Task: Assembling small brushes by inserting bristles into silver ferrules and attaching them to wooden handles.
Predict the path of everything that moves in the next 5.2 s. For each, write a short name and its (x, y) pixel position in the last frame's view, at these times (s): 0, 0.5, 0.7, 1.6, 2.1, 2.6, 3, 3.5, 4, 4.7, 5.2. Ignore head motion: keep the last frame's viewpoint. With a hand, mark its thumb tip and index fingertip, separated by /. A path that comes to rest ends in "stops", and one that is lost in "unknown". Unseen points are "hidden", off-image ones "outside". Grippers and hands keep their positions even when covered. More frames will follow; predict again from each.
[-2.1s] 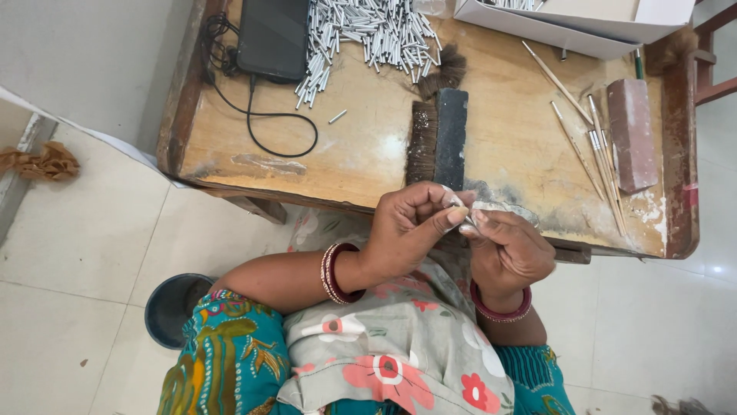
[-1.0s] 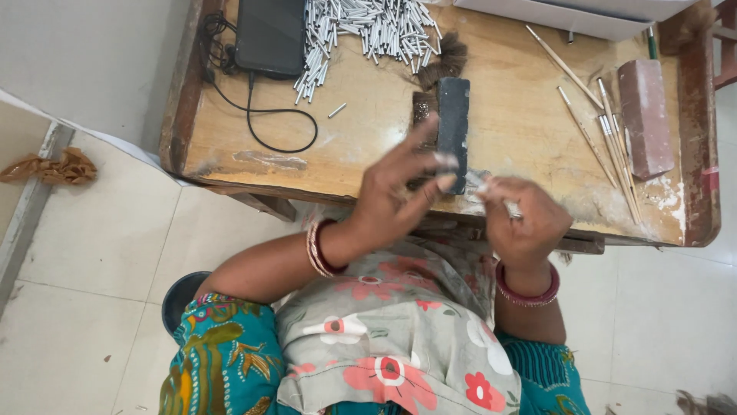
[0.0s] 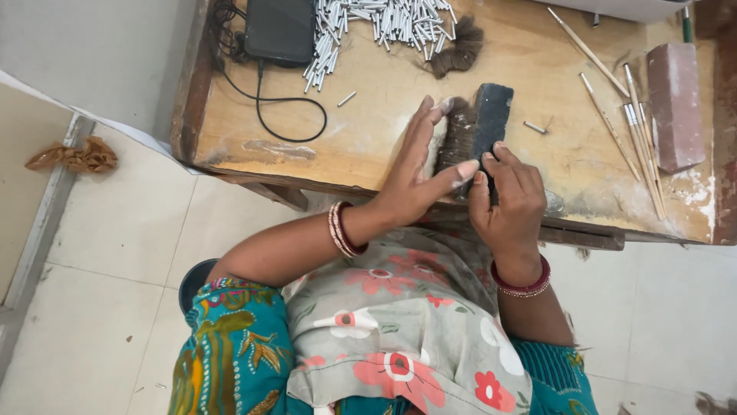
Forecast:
dark rectangular block: (489, 134) (483, 136) (481, 132) (478, 130) (472, 154) stops
row of brown bristles: (458, 138) (450, 145) (447, 138) (447, 137) (436, 157) stops
silver ferrule: (347, 99) (347, 99) (347, 99) (347, 99) (347, 99) (347, 99) (347, 99) (417, 153) (487, 207) (491, 219) (489, 222)
left hand: (464, 173)/(451, 105) (420, 168)/(443, 116) (417, 147)/(440, 102) (446, 196)/(442, 185) (461, 211)/(457, 204) (443, 194)/(438, 199) (464, 219)/(455, 222) (354, 110)/(354, 100) (488, 195)/(492, 192) (481, 209)/(484, 209) (479, 216)/(482, 214)
right hand: (483, 176)/(486, 160) (447, 193)/(459, 164) (460, 184)/(477, 163) (459, 184)/(468, 186) (486, 219)/(500, 216) (518, 213)/(519, 218) (466, 227)/(476, 211) (527, 226)/(532, 221) (516, 224)/(515, 213) (507, 221)/(522, 223) (504, 221)/(517, 224)

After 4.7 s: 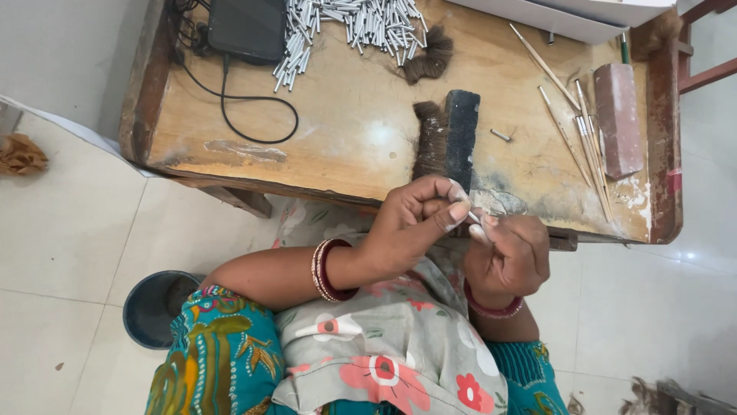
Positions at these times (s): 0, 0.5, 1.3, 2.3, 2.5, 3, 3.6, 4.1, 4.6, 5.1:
row of brown bristles: (431, 142) (431, 142) (431, 142) (438, 158) stops
silver ferrule: (473, 217) (470, 221) (468, 230) (496, 152) stops
left hand: (458, 209)/(461, 209) (456, 216)/(458, 215) (453, 225)/(456, 224) (442, 208)/(446, 135) (445, 204)/(434, 140) (412, 198)/(415, 165) (427, 207)/(423, 192) (462, 226)/(454, 225) (456, 222)/(450, 223) (395, 135)/(388, 134)
right hand: (482, 221)/(496, 223) (479, 222)/(492, 224) (468, 224)/(480, 231) (455, 208)/(472, 185) (451, 210)/(467, 196) (432, 196)/(435, 198) (469, 206)/(477, 201) (468, 224)/(473, 221) (454, 239)/(465, 212) (481, 224)/(486, 218)

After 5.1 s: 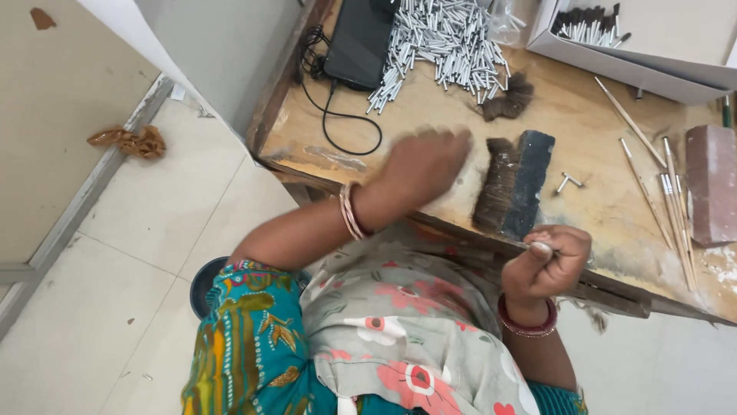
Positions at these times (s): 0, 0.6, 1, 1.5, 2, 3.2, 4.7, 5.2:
row of brown bristles: (495, 184) (495, 184) (495, 184) (495, 184) (495, 184) (495, 184) (509, 179) (504, 175)
silver ferrule: hidden hidden (535, 223) (532, 237) (525, 240) (521, 244) (595, 171) (595, 171)
left hand: (461, 150)/(455, 148) (416, 80)/(419, 79) (528, 211)/(532, 211) (520, 222)/(526, 222) (516, 231)/(523, 227) (513, 237)/(520, 237) (519, 235)/(520, 167) (476, 209)/(479, 171)
right hand: (539, 243)/(544, 240) (555, 235)/(563, 235) (556, 244)/(552, 236) (547, 247)/(556, 244) (529, 249)/(554, 243) (523, 237)/(538, 246) (515, 233)/(533, 218) (493, 214)/(496, 218)

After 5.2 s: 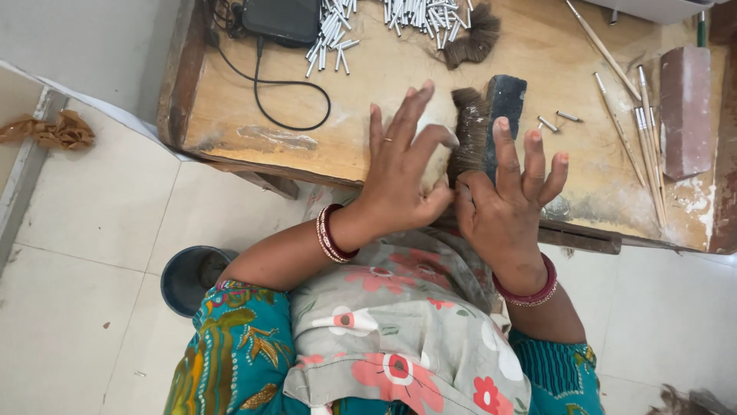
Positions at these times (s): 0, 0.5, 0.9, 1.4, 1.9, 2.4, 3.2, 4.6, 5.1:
left hand: (444, 177)/(444, 134) (452, 191)/(447, 182) (488, 206)/(475, 203) (461, 187)/(456, 192) (485, 212)/(478, 218) (382, 37)/(378, 25) (496, 192)/(501, 189) (489, 207)/(495, 204) (490, 214)/(496, 207)
right hand: (464, 179)/(467, 182) (477, 183)/(485, 182) (499, 211)/(512, 214) (526, 213)/(530, 208) (487, 212)/(497, 209) (544, 214)/(543, 212) (534, 221)/(530, 209) (496, 216)/(518, 210) (523, 216)/(515, 209)

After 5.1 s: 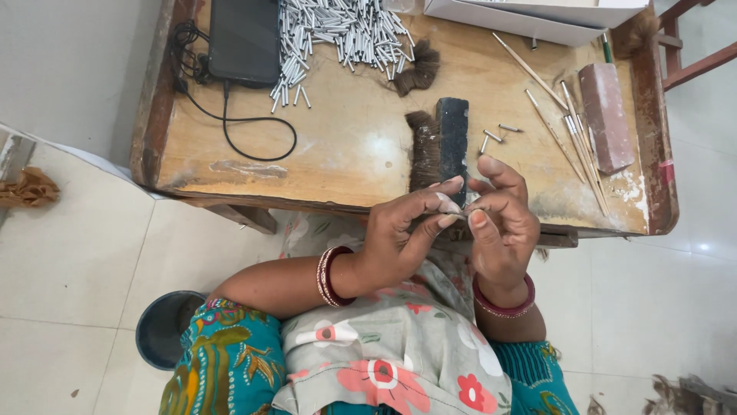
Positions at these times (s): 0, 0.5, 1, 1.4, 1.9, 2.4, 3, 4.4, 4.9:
silver ferrule: (458, 214) (454, 216) (452, 208) (456, 215) (456, 222) (481, 135) stops
left hand: (446, 216)/(451, 209) (440, 213)/(443, 208) (439, 205)/(440, 201) (443, 211)/(448, 208) (443, 216)/(446, 220) (426, 203)/(434, 130) (408, 170)/(419, 124) (407, 195)/(407, 159) (422, 204)/(416, 194)
right hand: (476, 214)/(469, 209) (499, 213)/(492, 210) (442, 227)/(468, 202) (452, 217)/(465, 215) (455, 221)/(467, 223) (453, 200)/(474, 172) (419, 211)/(427, 173) (427, 188)/(430, 190) (437, 192)/(443, 194)

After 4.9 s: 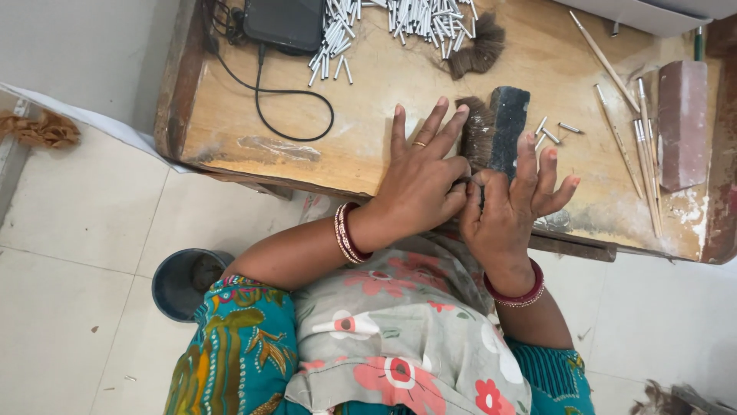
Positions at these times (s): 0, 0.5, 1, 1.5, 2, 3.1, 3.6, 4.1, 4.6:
silver ferrule: (348, 71) (348, 71) (348, 71) (348, 71) hidden (513, 210) (509, 213) (520, 224) (512, 223)
left hand: (461, 191)/(455, 180) (495, 201)/(482, 201) (469, 187)/(462, 192) (482, 211)/(476, 214) (354, 66)/(355, 50) (490, 190)/(493, 188) (488, 206)/(492, 199) (490, 213)/(493, 210) (487, 214)/(493, 209)
right hand: (478, 180)/(483, 182) (501, 208)/(510, 201) (502, 225)/(514, 203) (485, 214)/(493, 210) (536, 216)/(540, 210) (521, 221)/(525, 208) (489, 224)/(525, 211) (509, 215)/(522, 215) (499, 212)/(512, 217)

